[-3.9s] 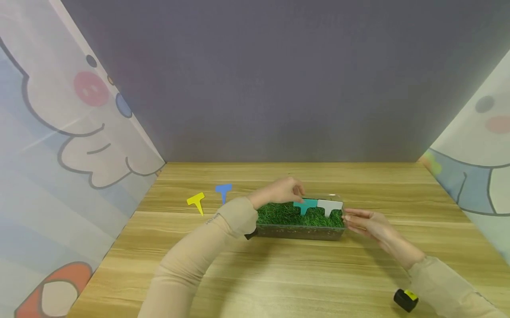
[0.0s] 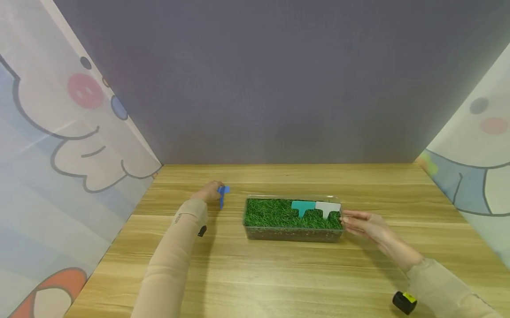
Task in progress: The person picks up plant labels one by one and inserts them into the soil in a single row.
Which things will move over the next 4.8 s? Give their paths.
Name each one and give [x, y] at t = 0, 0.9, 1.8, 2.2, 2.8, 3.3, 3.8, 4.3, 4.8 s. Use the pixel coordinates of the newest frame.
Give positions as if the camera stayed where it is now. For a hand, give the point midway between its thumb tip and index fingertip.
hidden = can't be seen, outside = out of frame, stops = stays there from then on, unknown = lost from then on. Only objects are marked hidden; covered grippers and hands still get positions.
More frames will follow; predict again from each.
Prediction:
blue T-shaped plant label: [222, 193] [224, 194] [222, 197] [221, 195] [223, 198] [224, 197] [228, 194] [234, 190] [244, 186]
left hand: [218, 193] [220, 197] [218, 199] [217, 195] [222, 194] [221, 193] [226, 191] [234, 186] [244, 182]

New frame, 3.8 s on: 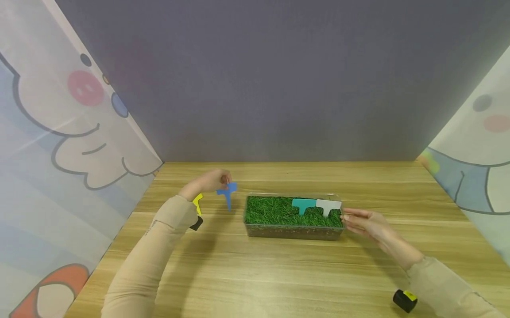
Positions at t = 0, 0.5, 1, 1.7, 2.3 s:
blue T-shaped plant label: [228, 192] [235, 188] [244, 184] [263, 187] [273, 191]
left hand: [227, 188] [234, 184] [245, 180] [265, 184] [275, 188]

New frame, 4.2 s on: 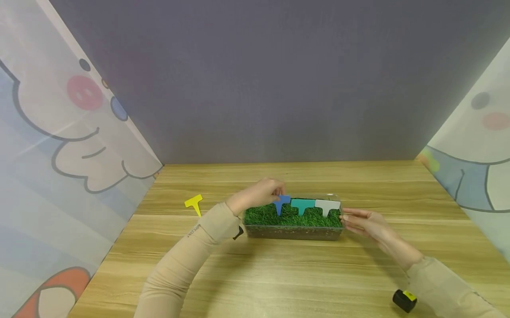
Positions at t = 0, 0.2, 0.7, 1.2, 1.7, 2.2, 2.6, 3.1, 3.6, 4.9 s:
left hand: [283, 201] [283, 203] [282, 205] [282, 205] [284, 206] [285, 205] [278, 203] [262, 198] [242, 196] [197, 198]

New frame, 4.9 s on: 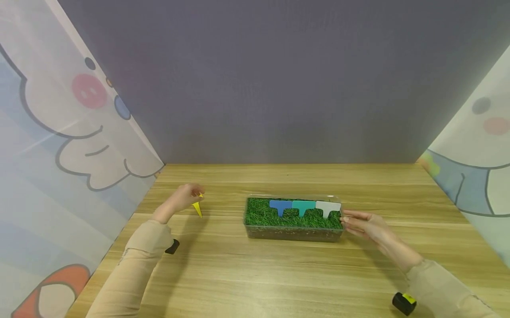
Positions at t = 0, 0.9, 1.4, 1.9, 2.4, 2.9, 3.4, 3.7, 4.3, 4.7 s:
left hand: [199, 197] [193, 203] [190, 205] [192, 206] [192, 206] [193, 208] [192, 209] [192, 205] [193, 196] [197, 196]

